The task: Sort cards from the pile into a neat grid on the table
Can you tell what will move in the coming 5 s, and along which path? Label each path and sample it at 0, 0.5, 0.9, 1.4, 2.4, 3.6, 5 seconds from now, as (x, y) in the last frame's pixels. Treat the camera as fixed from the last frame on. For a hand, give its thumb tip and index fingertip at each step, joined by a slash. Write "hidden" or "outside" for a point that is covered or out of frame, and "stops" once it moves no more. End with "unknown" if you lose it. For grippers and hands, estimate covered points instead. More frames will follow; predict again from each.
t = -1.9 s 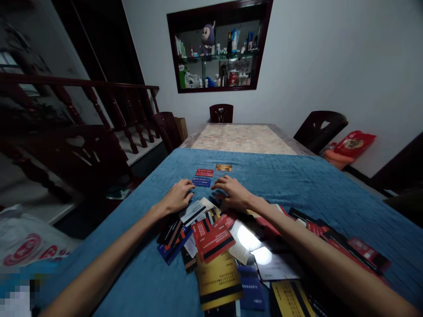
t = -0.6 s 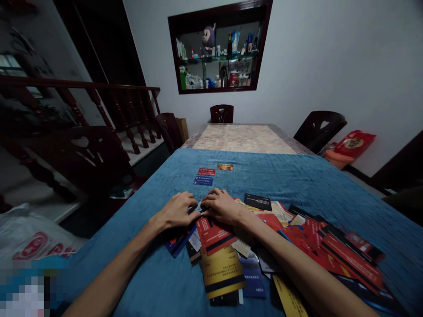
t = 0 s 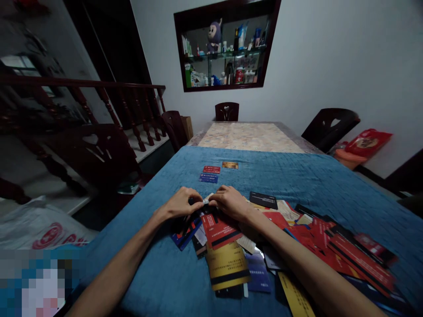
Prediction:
silver-gray card: (207, 200) (208, 199) (208, 197) (208, 196) (207, 192) (213, 175) (215, 162)
left hand: (202, 204)/(203, 206) (196, 199)/(203, 201) (197, 198)/(204, 197) (198, 197)/(205, 194) (199, 193)/(205, 187) (206, 181)/(211, 170) (208, 164)/(213, 162)
right hand: (208, 204)/(208, 202) (218, 196)/(211, 192) (217, 196)/(210, 189) (218, 198)/(210, 188) (220, 192)/(212, 185) (222, 184)/(217, 171) (220, 165)/(218, 163)

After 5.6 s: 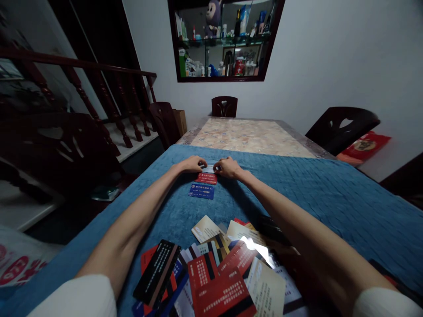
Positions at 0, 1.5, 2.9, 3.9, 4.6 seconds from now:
black card with white lettering: (280, 234) (280, 234) (288, 230) (280, 227) (278, 216)
left hand: (200, 170)/(207, 168) (218, 186)/(225, 188) (272, 235)/(276, 232) (272, 220)/(277, 222) (261, 208)/(273, 210)
right hand: (216, 172)/(214, 170) (245, 188)/(240, 183) (284, 238)/(276, 220) (290, 225)/(279, 223) (296, 213)/(280, 204)

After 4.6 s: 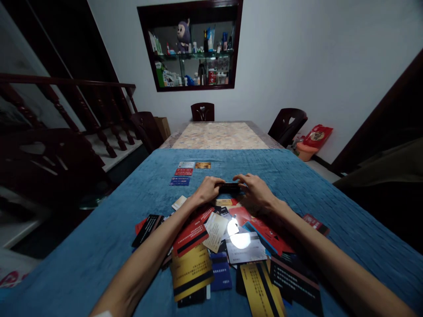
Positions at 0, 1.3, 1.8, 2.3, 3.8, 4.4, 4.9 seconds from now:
black card with white lettering: (229, 188) (228, 184) (228, 182) (225, 181) (196, 160) (192, 158) (190, 158)
left hand: (219, 185)/(228, 185) (216, 185)/(225, 179) (217, 184)/(225, 177) (214, 185)/(221, 174) (189, 165)/(193, 159) (185, 160)/(189, 157) (182, 159)/(187, 158)
right hand: (241, 184)/(232, 181) (236, 189)/(231, 178) (237, 188)/(233, 177) (234, 188)/(231, 175) (201, 165)/(201, 158) (195, 161)/(197, 156) (193, 161)/(195, 156)

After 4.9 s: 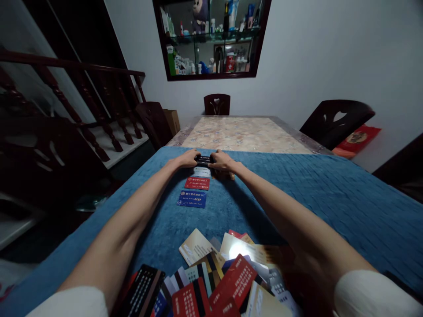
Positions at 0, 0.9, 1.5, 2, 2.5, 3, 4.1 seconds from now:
left hand: (194, 162)/(200, 160) (193, 165)/(199, 164) (193, 165)/(200, 164) (193, 165)/(199, 164) (191, 165)/(197, 159) (202, 190)/(210, 183) (259, 304)/(266, 299)
right hand: (208, 165)/(211, 159) (208, 166)/(210, 162) (217, 161)/(214, 159) (226, 162)/(223, 160) (236, 168)/(232, 163) (247, 191)/(237, 184) outside/(251, 316)

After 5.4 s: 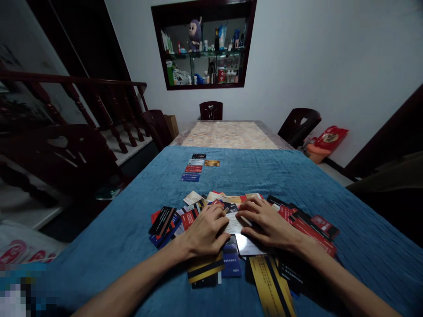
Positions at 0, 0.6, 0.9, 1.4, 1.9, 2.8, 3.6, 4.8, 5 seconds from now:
black card with cream back: (233, 223) (233, 224) (233, 222) (233, 210) (231, 206) (231, 201) (226, 205) (230, 207) (226, 204)
left hand: (228, 233)/(230, 229) (227, 235)/(231, 228) (228, 233)/(229, 230) (224, 212)/(229, 213) (217, 205)/(224, 202) (225, 208)/(230, 201) (216, 206)/(223, 205) (216, 205)/(225, 201) (214, 201)/(222, 198)
right hand: (241, 229)/(236, 220) (241, 229)/(236, 219) (241, 232)/(235, 219) (246, 212)/(240, 211) (245, 208)/(240, 209) (245, 202)/(236, 200) (237, 209)/(233, 210) (241, 206)/(232, 200) (237, 209)/(231, 198)

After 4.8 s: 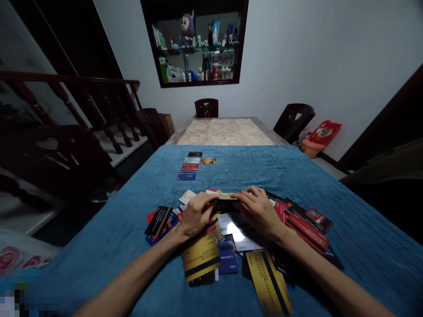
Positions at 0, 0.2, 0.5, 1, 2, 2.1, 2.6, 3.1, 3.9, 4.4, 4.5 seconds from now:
black card with cream back: (226, 204) (223, 202) (220, 201) (219, 201) (216, 186) (214, 183) (209, 172) (207, 169) stops
left hand: (212, 204)/(221, 199) (210, 200)/(218, 196) (208, 199)/(215, 195) (207, 199)/(213, 192) (204, 194)/(211, 178) (203, 191)/(210, 175) (201, 178)/(206, 168) (199, 173)/(204, 166) (201, 173)/(204, 169) stops
right hand: (237, 203)/(228, 197) (233, 206)/(227, 196) (232, 206)/(226, 193) (233, 204)/(225, 192) (225, 194)/(221, 180) (222, 191)/(219, 177) (216, 179)/(214, 169) (213, 173)/(212, 165) (213, 172)/(213, 170) stops

